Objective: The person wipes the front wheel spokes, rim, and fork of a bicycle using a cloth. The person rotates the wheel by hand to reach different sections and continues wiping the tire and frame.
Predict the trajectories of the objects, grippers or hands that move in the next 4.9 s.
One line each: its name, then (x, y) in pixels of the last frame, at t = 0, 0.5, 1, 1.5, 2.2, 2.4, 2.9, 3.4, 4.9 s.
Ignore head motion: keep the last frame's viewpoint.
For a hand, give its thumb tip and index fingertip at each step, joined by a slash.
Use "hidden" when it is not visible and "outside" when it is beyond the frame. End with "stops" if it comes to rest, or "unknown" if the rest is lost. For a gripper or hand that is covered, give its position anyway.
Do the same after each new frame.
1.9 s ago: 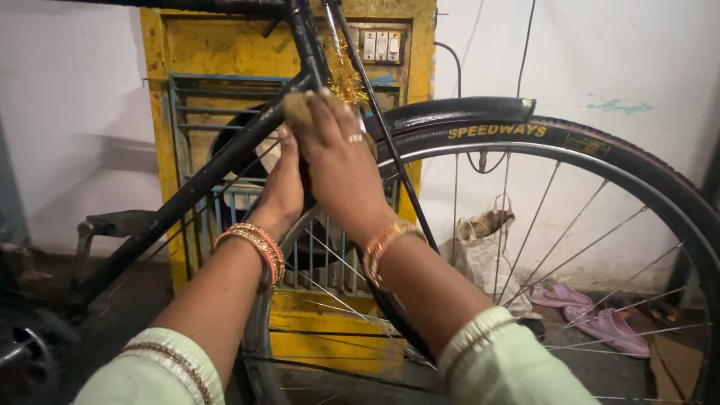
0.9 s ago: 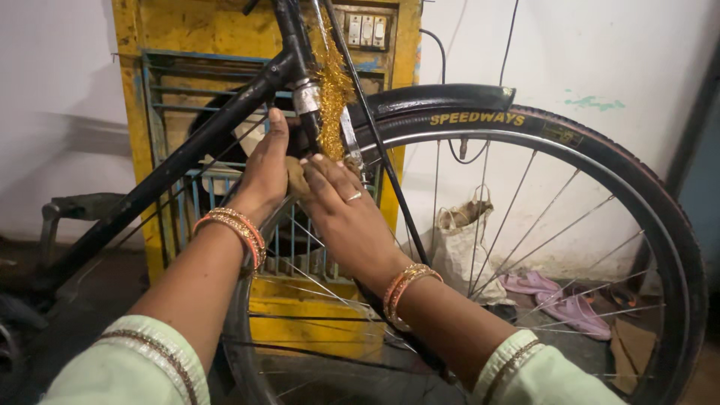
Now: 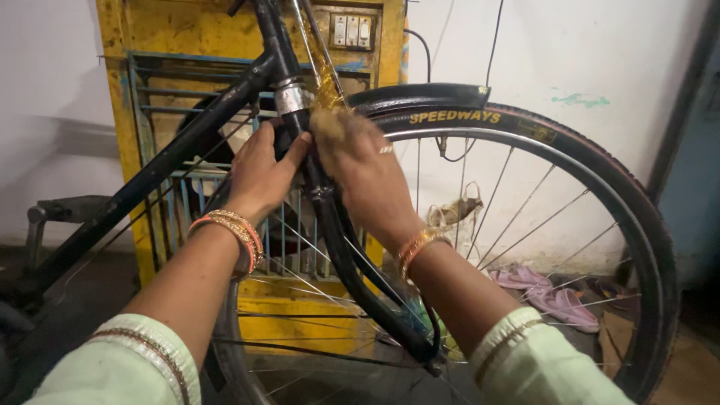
yellow-brown cloth: (327, 121) (309, 103) (347, 135) (337, 110) (360, 124) (331, 106) (304, 202) (298, 215) (332, 221)
left hand: (307, 140)/(286, 132) (304, 140)/(285, 121) (304, 140)/(284, 130) (324, 172)/(283, 138) (324, 195)/(318, 191) (322, 201)/(309, 183) (321, 228)/(307, 192) (310, 240)/(323, 232) (312, 248)/(321, 244)
right hand: (343, 162)/(328, 138) (334, 144)/(313, 123) (357, 169)/(350, 159) (342, 160)/(334, 128) (363, 169)/(356, 120) (330, 150)/(324, 132) (329, 233)/(319, 207) (323, 254)/(307, 216) (328, 241)/(346, 204)

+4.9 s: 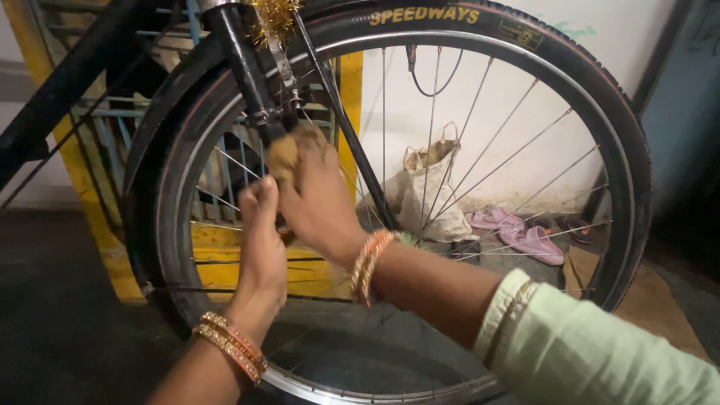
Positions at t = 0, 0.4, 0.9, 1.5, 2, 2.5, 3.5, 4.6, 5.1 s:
yellow-brown cloth: (286, 155) (294, 177) (314, 141) (339, 201) (358, 203) (378, 206) (333, 135) (323, 104) (381, 234)
left hand: (262, 186)/(276, 183) (283, 219)/(282, 212) (306, 199)/(308, 150) (323, 254)/(336, 200) (338, 188)/(373, 119) (317, 167)/(353, 116) (316, 185)/(323, 149) (316, 192)/(319, 151) (315, 191)/(326, 167)
right hand: (282, 178)/(302, 136) (296, 204)/(314, 162) (317, 206)/(309, 159) (342, 251)/(333, 202) (355, 166)/(362, 136) (370, 223)/(394, 173) (324, 136)/(346, 128) (310, 104)/(326, 105) (380, 244)/(383, 212)

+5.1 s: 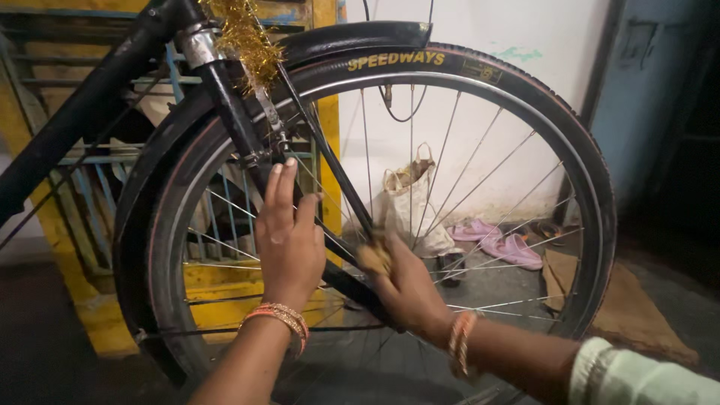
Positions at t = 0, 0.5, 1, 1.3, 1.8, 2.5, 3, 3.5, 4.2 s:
yellow-brown cloth: (375, 259) (330, 185) (381, 167) (368, 195) (363, 125) (367, 156) (416, 174) (397, 124) (406, 125)
left hand: (308, 223)/(317, 199) (318, 219)/(324, 203) (327, 224)/(325, 216) (329, 225)/(329, 209) (332, 229)/(332, 218) (334, 233)/(336, 223) (327, 249)/(345, 208) (396, 237)/(384, 234) (390, 255)/(381, 251)
right hand: (375, 268)/(374, 238) (331, 194)/(344, 171) (369, 217)/(369, 176) (385, 228)/(356, 192) (357, 157)/(356, 141) (366, 190)/(363, 166) (412, 210)/(415, 155) (392, 130)/(418, 107) (396, 117)/(405, 111)

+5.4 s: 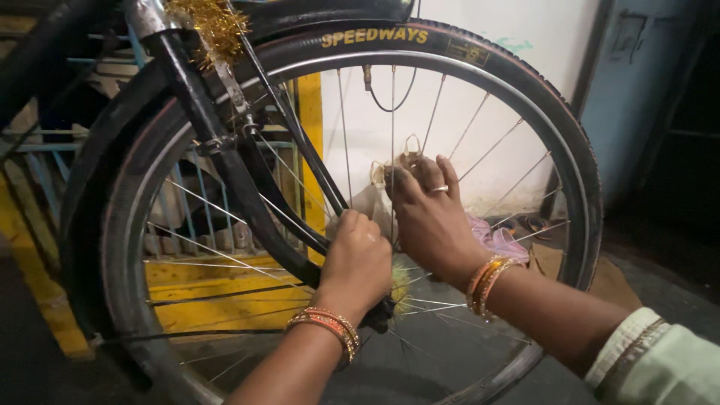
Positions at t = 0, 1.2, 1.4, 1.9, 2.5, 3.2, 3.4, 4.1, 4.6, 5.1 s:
yellow-brown cloth: (405, 166) (454, 111) (432, 160) (451, 130) (421, 175) (408, 162) (418, 118) (405, 163) (352, 234) (326, 319)
left hand: (382, 252)/(371, 254) (388, 254)/(374, 260) (392, 255)/(379, 259) (389, 258)/(376, 258) (389, 262)/(373, 264) (388, 266)/(373, 266) (385, 271)/(369, 259) (388, 271)/(383, 232) (383, 271)/(369, 241) (260, 304)/(273, 287)
right hand: (409, 215)/(394, 179) (450, 131)/(449, 112) (415, 192)/(421, 175) (444, 153)/(444, 134) (424, 204)/(418, 168) (426, 193)/(400, 159) (421, 156)/(410, 122) (417, 205)/(402, 173) (352, 238)/(356, 212) (324, 289)/(316, 290)

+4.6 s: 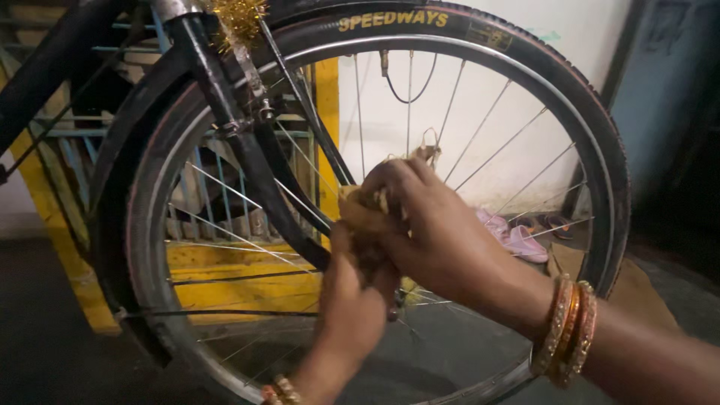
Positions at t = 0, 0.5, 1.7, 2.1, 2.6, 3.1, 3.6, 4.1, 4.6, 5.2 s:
yellow-brown cloth: (364, 220) (337, 303) (231, 281) (263, 277) (231, 304) (295, 305) (183, 306) (268, 304) (123, 311) (129, 313)
left hand: (395, 258)/(381, 229) (273, 286)/(286, 271) (239, 350)/(229, 305) (268, 401)/(246, 352) (265, 389)/(232, 339) (260, 397)/(220, 337) (250, 383)/(231, 342) (232, 386)/(188, 332) (163, 374)/(107, 334) (175, 385)/(120, 332)
right hand: (364, 223)/(369, 198) (335, 274)/(327, 275) (251, 277)/(230, 240) (272, 318)/(262, 270) (231, 312)/(231, 285) (292, 318)/(304, 295) (188, 314)/(198, 295) (268, 316)/(280, 296) (129, 319)/(143, 302) (140, 321)/(148, 299)

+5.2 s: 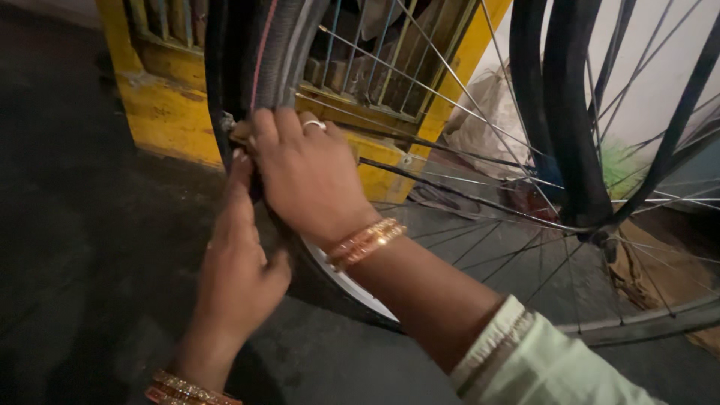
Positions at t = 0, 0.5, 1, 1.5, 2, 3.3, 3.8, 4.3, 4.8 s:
yellow-brown cloth: (243, 135) (422, 188) (385, 198) (340, 227) (346, 229) (268, 201) (369, 237) (385, 241) (408, 248)
left hand: (286, 243)/(234, 156) (339, 258)/(308, 182) (336, 245)/(361, 221) (320, 247)/(323, 209) (318, 288)/(310, 242) (253, 230)/(247, 187) (300, 257)/(316, 193) (323, 281)/(334, 222) (330, 289)/(338, 230)
right hand: (256, 150)/(267, 125) (427, 223)/(425, 184) (471, 170)/(433, 165) (345, 248)/(354, 201) (362, 239)/(358, 206) (277, 212)/(297, 181) (377, 252)/(373, 202) (379, 245)/(412, 201) (417, 253)/(406, 207)

